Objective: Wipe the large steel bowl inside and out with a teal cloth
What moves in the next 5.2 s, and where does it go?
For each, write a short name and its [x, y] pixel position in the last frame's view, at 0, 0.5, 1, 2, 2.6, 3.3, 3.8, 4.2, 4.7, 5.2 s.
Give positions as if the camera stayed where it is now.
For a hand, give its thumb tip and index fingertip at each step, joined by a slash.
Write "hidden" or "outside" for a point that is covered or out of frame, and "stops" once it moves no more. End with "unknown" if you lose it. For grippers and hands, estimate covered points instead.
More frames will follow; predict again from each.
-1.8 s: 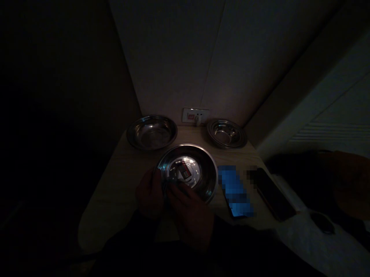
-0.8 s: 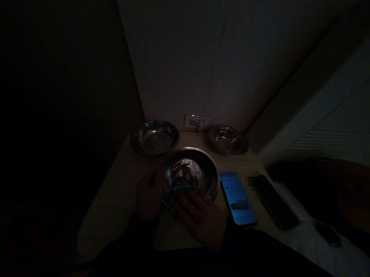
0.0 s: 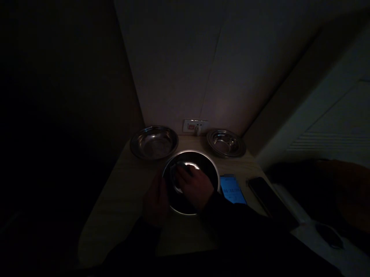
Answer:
large steel bowl: [191, 182] [187, 181] [186, 180] [183, 177] [185, 180] [186, 183] [192, 178] [189, 179] stops
teal cloth: [176, 172] [180, 193] [182, 165] [167, 183] [170, 193] [186, 196] [178, 192] [194, 187] [174, 166] [177, 187]
left hand: [162, 178]/[162, 168] [158, 178]/[157, 169] [160, 179]/[159, 168] [155, 179]/[155, 169] [153, 182]/[154, 171] [162, 171]/[164, 164] [167, 173]/[170, 173] [164, 175]/[165, 170] stops
right hand: [182, 180]/[176, 173] [182, 199]/[177, 201] [183, 171]/[176, 167] [166, 191]/[161, 186] [170, 212]/[164, 199] [186, 216]/[179, 204] [180, 207]/[174, 195] [193, 203]/[189, 195] [173, 183]/[168, 169] [181, 193]/[174, 191]

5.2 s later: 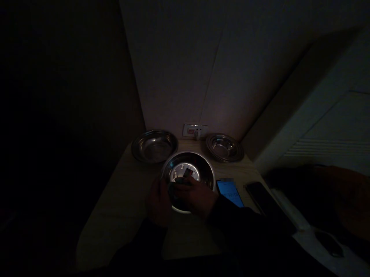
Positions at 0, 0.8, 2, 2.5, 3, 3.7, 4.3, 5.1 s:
large steel bowl: [188, 182] [187, 181] [187, 179] [186, 180] [187, 180] [191, 182] [183, 175] [187, 180]
teal cloth: [176, 190] [173, 184] [178, 176] [174, 191] [172, 194] [195, 196] [177, 194] [185, 194]
left hand: [162, 180]/[166, 176] [161, 182]/[164, 178] [162, 180]/[164, 176] [157, 181]/[159, 176] [157, 181]/[158, 176] [167, 174]/[169, 170] [159, 179]/[160, 174] [159, 182]/[160, 176]
right hand: [181, 197]/[174, 194] [174, 190]/[168, 184] [184, 183]/[176, 179] [181, 196]/[177, 196] [178, 204]/[173, 200] [198, 208]/[190, 201] [179, 204]/[176, 196] [184, 203]/[183, 198]

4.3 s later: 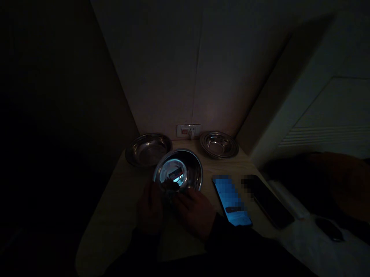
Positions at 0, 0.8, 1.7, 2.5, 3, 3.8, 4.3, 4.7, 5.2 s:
large steel bowl: [178, 176] [183, 181] [180, 181] [179, 185] [181, 183] [184, 182] [187, 185] [182, 183] [185, 186]
teal cloth: [173, 195] [181, 195] hidden [183, 198] [182, 199] [170, 202] [190, 194] [169, 198] [171, 203]
left hand: [153, 183]/[155, 177] [153, 186]/[155, 180] [153, 189]/[156, 182] [156, 178]/[160, 176] [159, 175]/[163, 172] [163, 191]/[165, 183] [162, 187]/[168, 179] [157, 186]/[164, 184] [159, 187]/[165, 181]
right hand: [176, 206]/[172, 198] [180, 204]/[180, 199] unknown

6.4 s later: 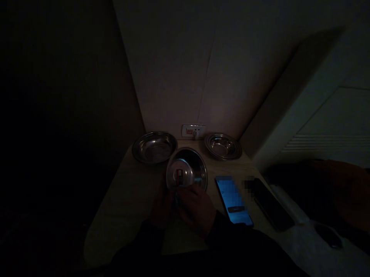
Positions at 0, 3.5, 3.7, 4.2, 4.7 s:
large steel bowl: [187, 175] [186, 183] [185, 178] [191, 185] [189, 185]
teal cloth: [179, 198] [178, 203] [173, 195] [185, 200] [188, 199]
left hand: [171, 186]/[168, 172] [160, 179]/[167, 173] [166, 185]/[166, 176] [163, 180]/[171, 176] [160, 179]/[167, 178]
right hand: [177, 207]/[172, 191] [183, 213]/[176, 200] [170, 208]/[166, 189] [190, 213]/[184, 201] [190, 214]/[184, 205]

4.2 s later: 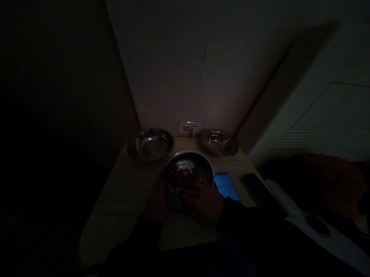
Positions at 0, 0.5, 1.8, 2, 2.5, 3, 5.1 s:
teal cloth: [183, 196] [186, 195] [182, 173] [182, 174] [184, 173] [179, 192] [205, 180]
left hand: [161, 177]/[168, 173] [157, 176]/[165, 175] stops
right hand: [188, 209]/[181, 197] [188, 210]/[182, 201] [186, 175]/[181, 164] [186, 177]/[181, 166] [188, 176]/[183, 166] [185, 205]/[181, 203] [217, 180]/[203, 175]

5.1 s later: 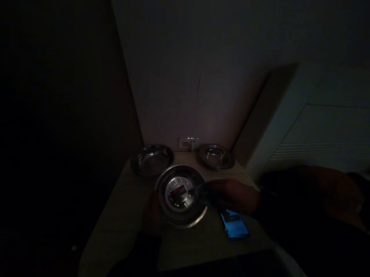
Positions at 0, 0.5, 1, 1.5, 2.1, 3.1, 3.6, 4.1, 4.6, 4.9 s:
large steel bowl: hidden [188, 205] [189, 209] [189, 210] [191, 210] [188, 203] [190, 208] [189, 206] [188, 204] [184, 198]
teal cloth: [203, 193] [214, 177] [201, 192] [202, 202] [198, 207] [171, 195] [172, 189] [169, 182] [184, 174] [216, 186]
right hand: [215, 193]/[201, 188] [218, 176]/[216, 167] [209, 199]/[204, 183] [208, 219]/[200, 203] [211, 212]/[202, 196] [179, 200]/[173, 188] [173, 199]/[164, 186] [174, 190]/[165, 182] [184, 183]/[177, 175] [222, 188]/[211, 176]

